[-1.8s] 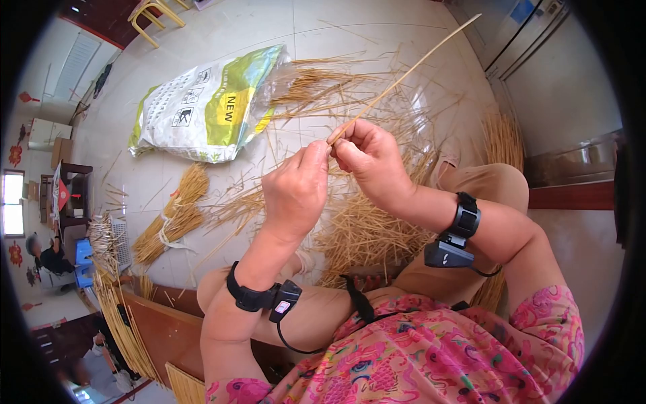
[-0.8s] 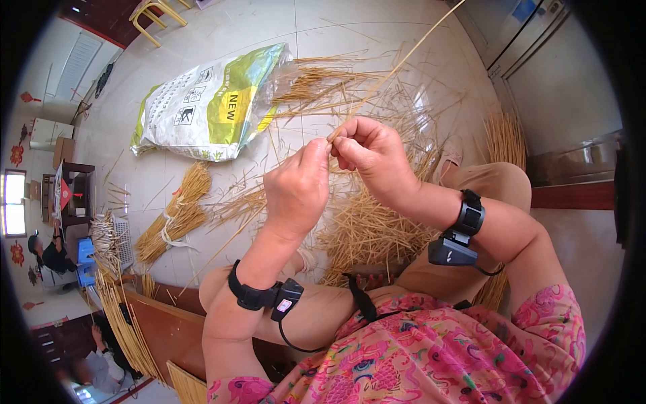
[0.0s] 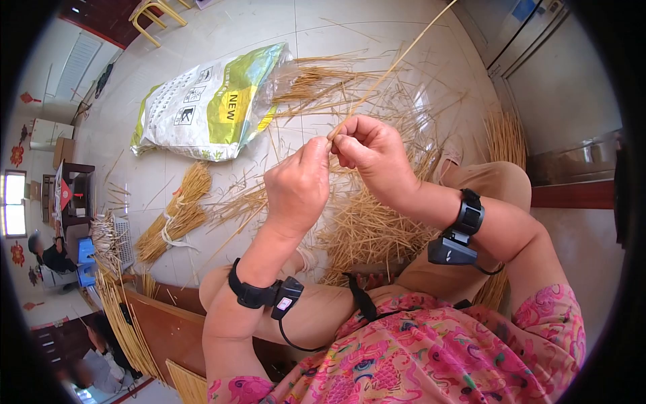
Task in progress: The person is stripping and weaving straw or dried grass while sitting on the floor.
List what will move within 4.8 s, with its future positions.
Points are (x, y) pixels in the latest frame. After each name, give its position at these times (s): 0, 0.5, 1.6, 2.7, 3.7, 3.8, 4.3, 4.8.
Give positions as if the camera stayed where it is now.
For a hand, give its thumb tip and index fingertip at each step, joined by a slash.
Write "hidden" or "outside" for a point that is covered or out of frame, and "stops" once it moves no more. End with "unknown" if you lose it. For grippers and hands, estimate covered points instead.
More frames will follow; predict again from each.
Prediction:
long golden straw stalk: (384, 78) (380, 77) (384, 65) (385, 62) (380, 81) (375, 69) (377, 69) (396, 79)
left hand: (325, 150)/(326, 146) (323, 150)/(321, 146) (300, 158)/(301, 161) (299, 157)/(298, 157) (307, 157)/(307, 154) (308, 154)/(308, 153) (313, 162)/(313, 168) (319, 161)/(317, 171)
right hand: (337, 140)/(339, 142) (335, 138)/(335, 141) (412, 44)/(402, 44) (402, 56)/(395, 59) (378, 75)/(377, 94) (351, 129)/(361, 133) (392, 61)/(383, 62) (389, 74)/(385, 82)

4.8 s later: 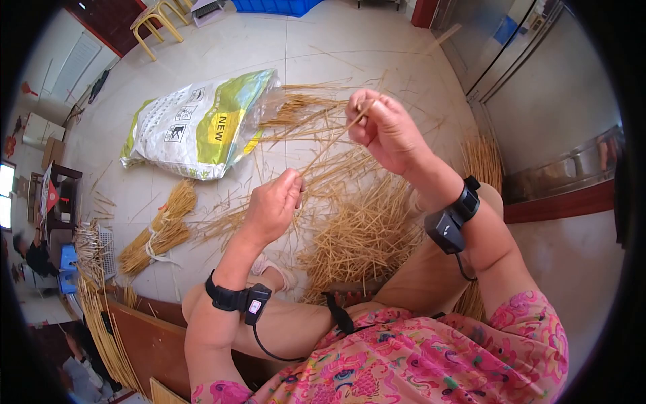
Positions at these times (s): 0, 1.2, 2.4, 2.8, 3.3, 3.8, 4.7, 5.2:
left hand: (298, 180)/(296, 190) (350, 144)/(342, 117) (260, 143)/(247, 133) (287, 219)/(286, 217) (246, 218)/(247, 215) (261, 219)/(261, 215) (275, 204)/(276, 201) (290, 200)/(287, 194)
right hand: (360, 104)/(357, 110) (307, 155)/(294, 149) (477, 305)/(481, 301) (466, 196)/(455, 197) (351, 179)/(352, 170) (340, 183)/(339, 173) (347, 186)/(343, 174) (349, 189)/(344, 176)

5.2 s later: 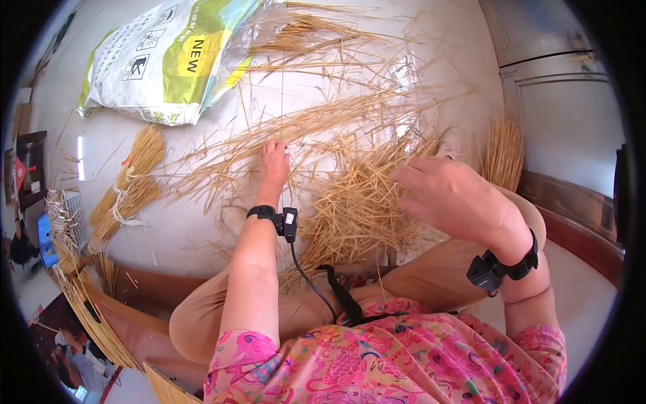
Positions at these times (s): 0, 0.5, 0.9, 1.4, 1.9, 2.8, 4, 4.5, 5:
pale straw stalk with loose husk: hidden hidden (354, 107) (322, 147) (376, 112) (478, 124) (459, 127) (450, 132) (470, 117)
left hand: (287, 154)/(284, 146) (295, 134)/(293, 132) (291, 137)/(288, 134) (197, 210)/(195, 201) (222, 220)/(224, 215) (373, 237)/(372, 226) (352, 219)/(347, 202) (369, 202)/(367, 199) (335, 210)/(333, 205)
right hand: (413, 204)/(407, 180) (413, 200)/(419, 185) (419, 200)/(425, 184) (412, 206)/(408, 181) (393, 171)/(394, 152) (453, 128)/(433, 144) (447, 129)/(436, 148) (436, 132)/(429, 155) (459, 116)/(450, 139)

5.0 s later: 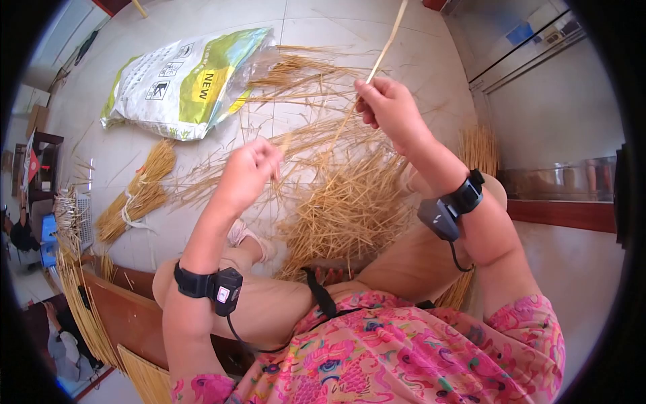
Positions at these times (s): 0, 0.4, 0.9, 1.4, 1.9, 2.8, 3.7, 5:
pale straw stalk with loose husk: (367, 83) (302, 114) (305, 90) (336, 80) (335, 83) (321, 88) (326, 93) (319, 92)
left hand: (282, 157)/(283, 159) (289, 131)/(293, 119) (300, 135)/(308, 132) (313, 151)/(320, 149) (314, 152)/(324, 148) (312, 147)/(319, 147) (309, 150)/(319, 159) (310, 155)/(323, 162)
right hand: (357, 83)/(358, 102) (304, 164)/(315, 175) (314, 116)/(316, 117) (332, 100)/(317, 102) (337, 96)/(315, 99) (316, 138)/(317, 140) (314, 140)/(317, 139) (319, 149)/(323, 149)

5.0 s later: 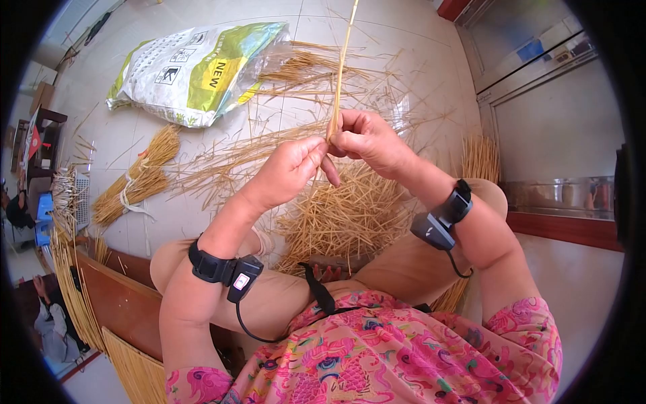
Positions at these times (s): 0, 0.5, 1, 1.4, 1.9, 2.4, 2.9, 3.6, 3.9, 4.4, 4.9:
pale straw stalk with loose husk: (339, 87) (344, 85) (325, 83) (300, 78) (368, 85) (315, 90) (367, 113) hidden hidden hidden hidden
left hand: (326, 148)/(337, 156) (323, 148)/(324, 145) (316, 140)/(317, 144) (297, 127)/(299, 133) (323, 155)/(324, 157) (312, 126)/(312, 126) (283, 102)/(279, 94) (293, 131)/(288, 120) (287, 143)/(281, 131) (268, 182)/(267, 179) (256, 180)/(253, 170)
right hand: (335, 142)/(338, 143) (332, 143)/(333, 144) (357, 108)/(364, 106) (381, 148)/(381, 143) (379, 70)/(376, 74) (337, 124)/(331, 121) (367, 91)/(359, 95) (466, 286)/(468, 287) (456, 293)/(458, 294) (488, 166)/(475, 153) (357, 111)/(357, 109)

